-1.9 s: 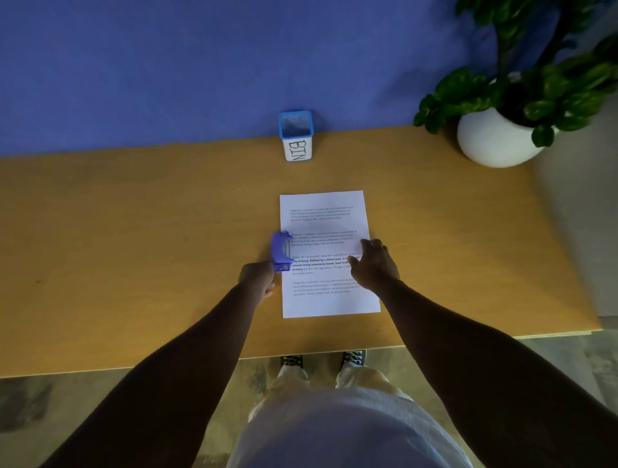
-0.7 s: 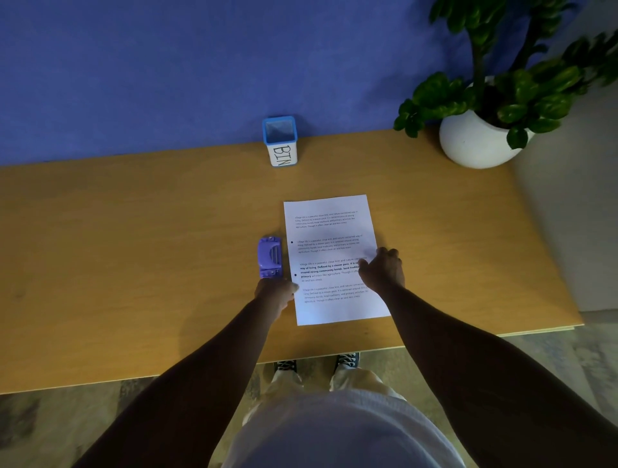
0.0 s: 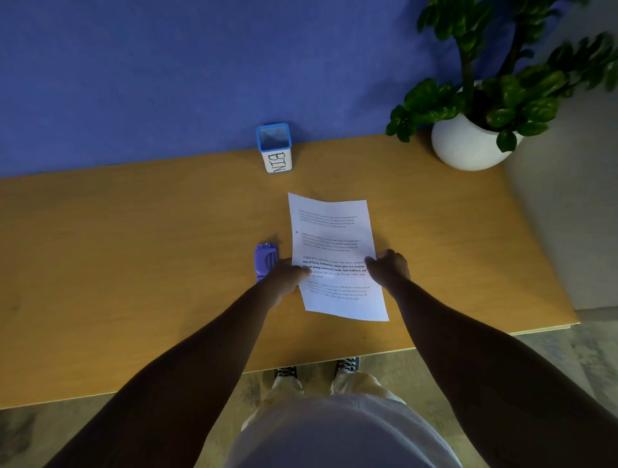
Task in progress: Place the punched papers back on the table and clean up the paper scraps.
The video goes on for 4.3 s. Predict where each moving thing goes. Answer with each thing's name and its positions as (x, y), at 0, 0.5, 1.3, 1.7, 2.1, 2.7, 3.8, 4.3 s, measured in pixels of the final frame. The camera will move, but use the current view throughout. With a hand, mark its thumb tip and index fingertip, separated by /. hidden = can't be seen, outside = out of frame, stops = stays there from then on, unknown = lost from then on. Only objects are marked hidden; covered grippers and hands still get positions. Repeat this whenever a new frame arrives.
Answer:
printed white paper sheets: (337, 256) (327, 234) (324, 229) (317, 209) (333, 196) (329, 214) (363, 216) (385, 194)
left hand: (308, 270)/(307, 265) (298, 252)/(300, 248) (282, 226)/(282, 233) (298, 223)/(294, 216) (310, 220)/(305, 208) (307, 237)/(304, 232) (333, 216)/(329, 214) (355, 194)/(352, 193)
right hand: (368, 258)/(376, 263) (364, 243)/(364, 243) (365, 238)/(364, 231) (361, 225)/(362, 218) (363, 217)/(366, 204) (370, 235)/(368, 223) (405, 220)/(400, 214) (432, 197)/(426, 190)

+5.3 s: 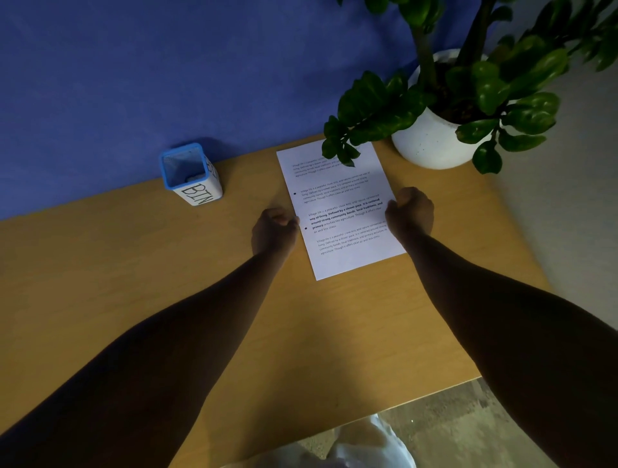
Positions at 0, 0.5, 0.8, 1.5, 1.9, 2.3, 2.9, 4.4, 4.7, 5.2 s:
purple hole puncher: (210, 346) (210, 346) (210, 346) (210, 346) (202, 336) (202, 334) (181, 338) (71, 373) (66, 377) (66, 377)
left hand: (296, 218)/(287, 212) (272, 238)/(257, 214) (231, 266)/(217, 240) (187, 324)/(178, 312) (187, 327)/(185, 332) (188, 324)/(188, 330) (161, 324)/(170, 330) (73, 347)/(53, 345) (151, 343)/(146, 339) (202, 358)/(202, 346)
right hand: (394, 202)/(399, 195) (324, 221)/(342, 199) (289, 247)/(305, 220) (238, 308)/(248, 278) (237, 324)/(242, 294) (238, 325)/(247, 296) (239, 323)/(247, 296) (229, 321)/(233, 307) (210, 311)/(211, 305) (211, 307)/(209, 307)

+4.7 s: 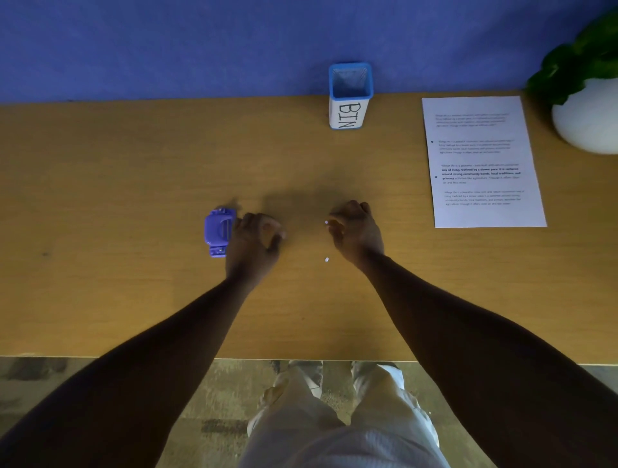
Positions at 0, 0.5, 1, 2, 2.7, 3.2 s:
left hand: (279, 234)/(276, 229) (318, 262)/(320, 252) (330, 264)/(327, 256) (317, 232)/(317, 232) (340, 81)/(338, 87) (335, 76)/(339, 84)
right hand: (332, 225)/(331, 221) (331, 223)/(328, 223) (340, 225)/(334, 215) (347, 209)/(342, 209) (373, 81)/(365, 85) (362, 70)/(361, 73)

